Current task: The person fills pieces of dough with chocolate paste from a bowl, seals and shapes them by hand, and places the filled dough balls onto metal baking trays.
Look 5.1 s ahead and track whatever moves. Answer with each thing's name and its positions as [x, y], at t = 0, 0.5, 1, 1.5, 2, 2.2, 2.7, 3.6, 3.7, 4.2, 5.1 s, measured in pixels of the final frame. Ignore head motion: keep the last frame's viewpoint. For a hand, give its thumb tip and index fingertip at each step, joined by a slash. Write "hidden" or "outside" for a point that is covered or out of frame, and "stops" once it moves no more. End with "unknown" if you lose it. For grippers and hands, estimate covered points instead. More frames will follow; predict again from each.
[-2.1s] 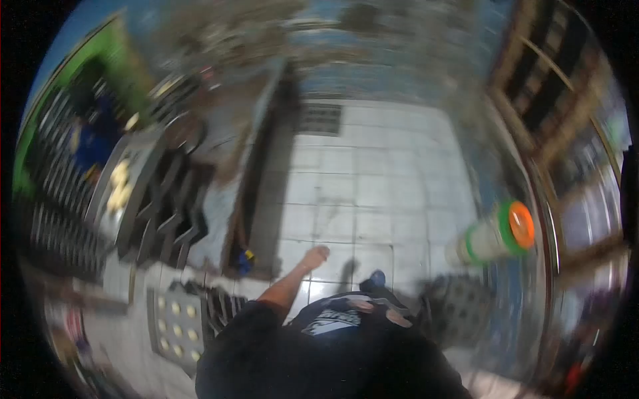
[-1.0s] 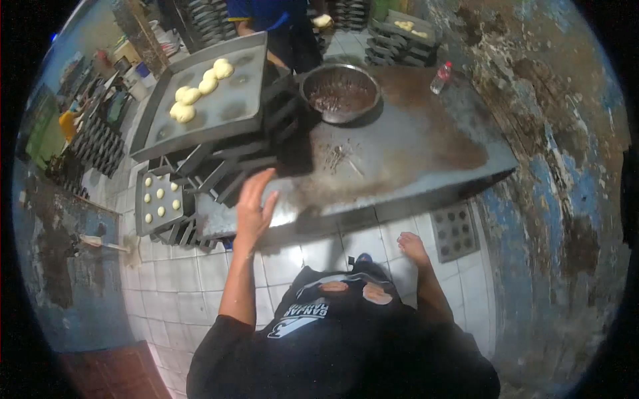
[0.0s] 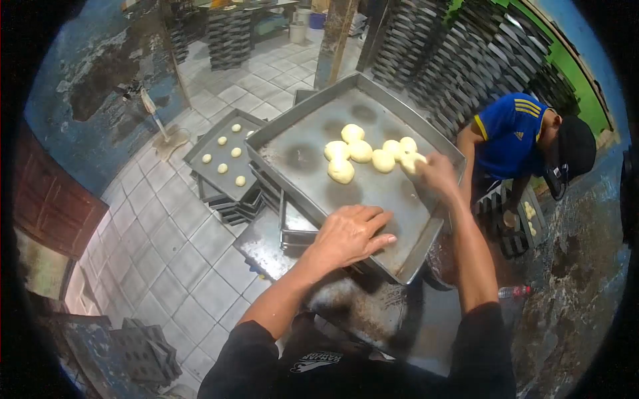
metal spoon: hidden hidden hidden [400, 305] [443, 267] [433, 268] [427, 267] [423, 255] [430, 257] [415, 309] hidden
pale dough ball: [413, 163] [469, 312] [442, 349] [397, 323] [416, 278] [412, 269] [423, 265] [405, 264] [410, 258] [406, 274] [450, 355]
left hand: [390, 239]/[388, 215] [474, 306]/[468, 307] [439, 337]/[435, 330] [405, 330]/[404, 310] [422, 285]/[422, 271] [421, 275]/[414, 255] [431, 269]/[426, 257] [413, 271]/[410, 259] [419, 264]/[415, 254] [408, 280]/[407, 271] [459, 361]/[457, 351]
right hand: [416, 163]/[424, 171] [471, 317]/[479, 305] [459, 350]/[459, 343] [402, 312]/[403, 309] [450, 272]/[450, 274] [439, 274]/[440, 277] [440, 281]/[436, 278] [438, 260]/[433, 262] [449, 261]/[442, 263] [429, 319]/[429, 310] [460, 356]/[459, 349]

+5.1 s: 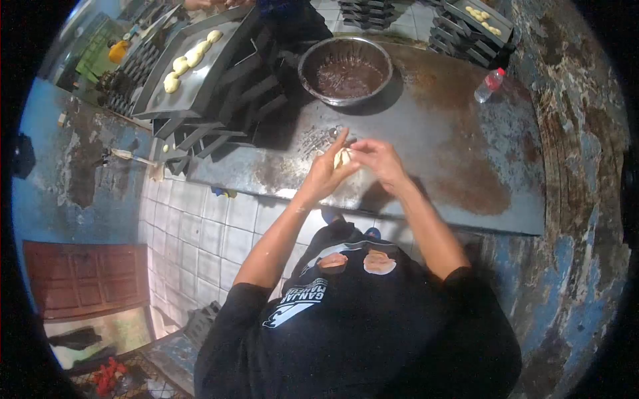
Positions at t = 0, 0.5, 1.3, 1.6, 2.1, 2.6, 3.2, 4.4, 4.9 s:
metal spoon: hidden hidden [337, 147] [337, 147] [337, 147] [337, 147] [337, 147] [324, 90] [340, 138]
pale dough ball: [342, 158] [285, 183] [187, 85] [189, 85] [192, 87] stops
pale dough ball: [172, 85] [172, 85] [172, 85] [172, 85] [171, 87] [208, 135] [304, 188] [294, 102] [306, 116]
left hand: [353, 158]/[353, 149] [305, 189]/[301, 163] [149, 147]/[143, 135] [147, 164]/[146, 156] [141, 149]/[140, 141] [190, 133]/[207, 137] [319, 190]/[320, 179] [299, 100]/[293, 92] [309, 114]/[308, 110]
right hand: [355, 153]/[352, 143] [290, 179]/[281, 164] [178, 96]/[183, 81] [175, 97]/[183, 82] [161, 88]/[173, 84] [200, 148]/[197, 131] [300, 180]/[298, 171] [331, 84]/[332, 92] [343, 147]/[344, 139]

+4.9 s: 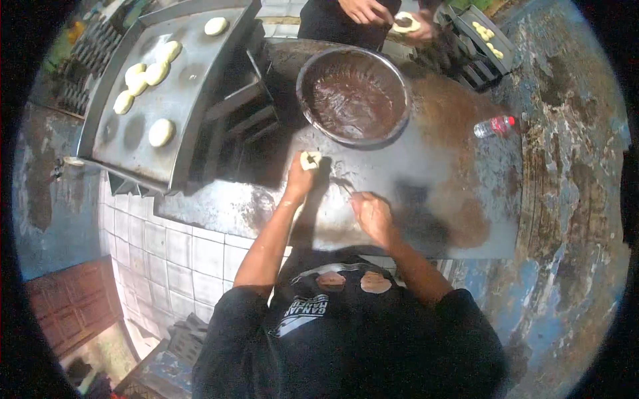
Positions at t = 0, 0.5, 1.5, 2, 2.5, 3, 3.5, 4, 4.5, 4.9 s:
metal spoon: [348, 189] [341, 195] [341, 195] [341, 195] [341, 195] [341, 195] [341, 195] [340, 194] [353, 120] [338, 134]
pale dough ball: [310, 160] [359, 234] [212, 277] [128, 135] stops
pale dough ball: [124, 102] [124, 102] [124, 102] [124, 102] [121, 104] [119, 213] [335, 278] [305, 236] [293, 154] [287, 135]
left hand: [317, 162]/[314, 155] [379, 246]/[376, 236] [191, 287]/[202, 259] [100, 230]/[93, 216] [99, 220]/[94, 205] [99, 254]/[94, 229] [323, 272]/[333, 263] [317, 246]/[314, 226] [307, 158]/[302, 137] [301, 137]/[294, 123]
right hand: [356, 206]/[356, 194] [384, 251]/[391, 231] [196, 293]/[192, 276] [119, 149]/[115, 130] [89, 120]/[101, 112] [105, 246]/[89, 237] [343, 307]/[340, 291] [344, 212]/[347, 206] [357, 121]/[360, 125] [353, 127]/[350, 130]

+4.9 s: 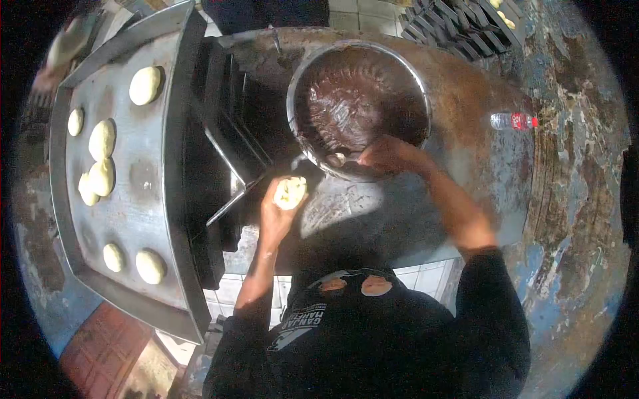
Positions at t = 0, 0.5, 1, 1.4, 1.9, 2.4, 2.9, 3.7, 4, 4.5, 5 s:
metal spoon: [346, 160] [344, 203] [380, 200] [380, 200] [380, 200] [380, 200] [380, 200] [380, 200] [380, 200] [380, 200] [372, 206]
pale dough ball: [290, 193] [326, 193] [370, 277] [388, 310] [347, 362] [100, 320] [91, 286] [86, 242] stops
pale dough ball: [89, 189] [89, 189] [89, 189] [89, 189] [89, 189] [89, 189] [89, 189] [200, 328] [325, 306] [340, 294] [315, 246]
left hand: [308, 195]/[295, 177] [327, 201]/[318, 190] [390, 287]/[383, 274] [407, 330]/[407, 312] [330, 393]/[354, 368] [168, 380]/[136, 356] [154, 325]/[143, 316] [172, 385]/[168, 373] [311, 362]/[325, 354] [353, 305]/[352, 293] [335, 262]/[324, 241]
right hand: [367, 166]/[362, 163] [359, 248]/[357, 236] [393, 304]/[391, 296] [408, 323]/[406, 313] [340, 381]/[351, 374] [104, 347]/[99, 327] [90, 256]/[79, 235] outside [326, 363]/[326, 353] [355, 320]/[353, 317] [382, 216]/[379, 209]

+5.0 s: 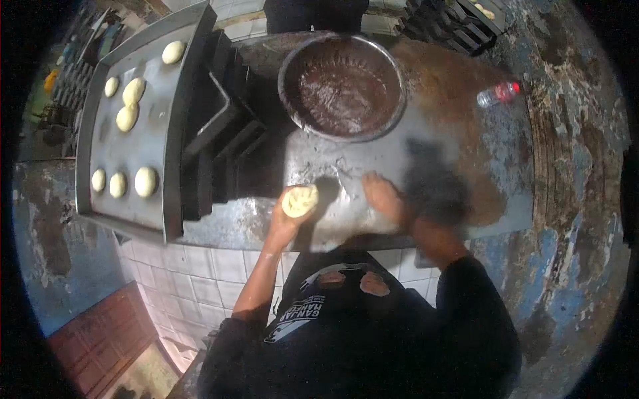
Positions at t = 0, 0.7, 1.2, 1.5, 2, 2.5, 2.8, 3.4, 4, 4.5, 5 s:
metal spoon: [360, 178] [351, 130] [329, 159] [356, 186] stops
pale dough ball: [299, 201] [283, 155] [316, 145] [320, 181] [366, 241] [355, 287] [326, 309] [169, 271] [131, 181] [120, 126] [120, 126]
pale dough ball: [127, 118] [127, 118] [127, 118] [127, 118] [127, 118] [127, 118] [127, 118] [127, 118] [127, 118] [147, 81] [195, 319]
left hand: [315, 210]/[304, 189] [295, 154]/[284, 139] [319, 146]/[304, 130] [337, 192]/[327, 176] [390, 266]/[388, 256] [378, 304]/[378, 285] [358, 336]/[345, 307] [141, 326]/[122, 285] [116, 274]/[109, 262] [112, 275]/[103, 265] [174, 315]/[185, 301]
right hand: [371, 188]/[368, 181] [356, 127]/[362, 125] [331, 174]/[328, 163] [361, 203]/[361, 189] [391, 273]/[394, 257] [388, 330]/[381, 324] [355, 354]/[345, 333] [130, 313]/[138, 303] [112, 138]/[117, 119] [129, 79]/[133, 61] [182, 342]/[173, 336]

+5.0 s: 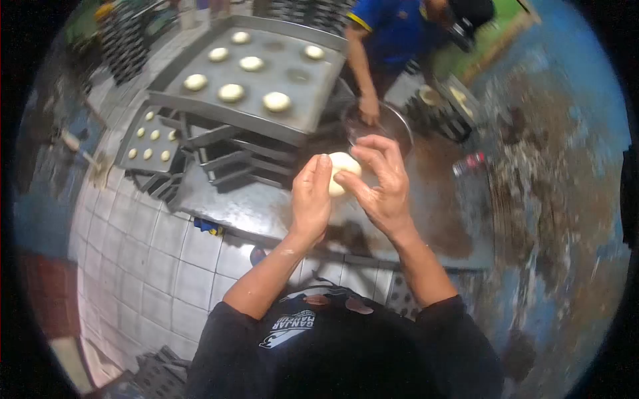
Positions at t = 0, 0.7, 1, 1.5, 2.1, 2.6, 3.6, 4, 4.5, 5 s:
metal spoon: [373, 206] [373, 206] [370, 201] [377, 152] [361, 153] [380, 205] [367, 204] [367, 204] [367, 204] hidden
pale dough ball: [342, 173] [382, 247] [373, 198] [356, 148] [356, 140] [376, 180] [418, 271] [403, 277] [331, 215] [303, 71]
left hand: [328, 160]/[339, 158] [386, 251]/[386, 243] [380, 211]/[372, 190] [364, 157]/[357, 146] [362, 143]/[354, 132] [383, 193]/[379, 174] [424, 267]/[426, 255] [409, 271]/[399, 252] [330, 200]/[340, 174] [170, 144]/[174, 127]
right hand: [347, 169]/[357, 151] [384, 247]/[383, 242] [379, 208]/[380, 206] [384, 149]/[384, 151] [374, 152]/[369, 149] [390, 188]/[391, 180] [428, 271]/[427, 264] [415, 270]/[410, 250] [334, 210]/[314, 208] [290, 69]/[302, 58]

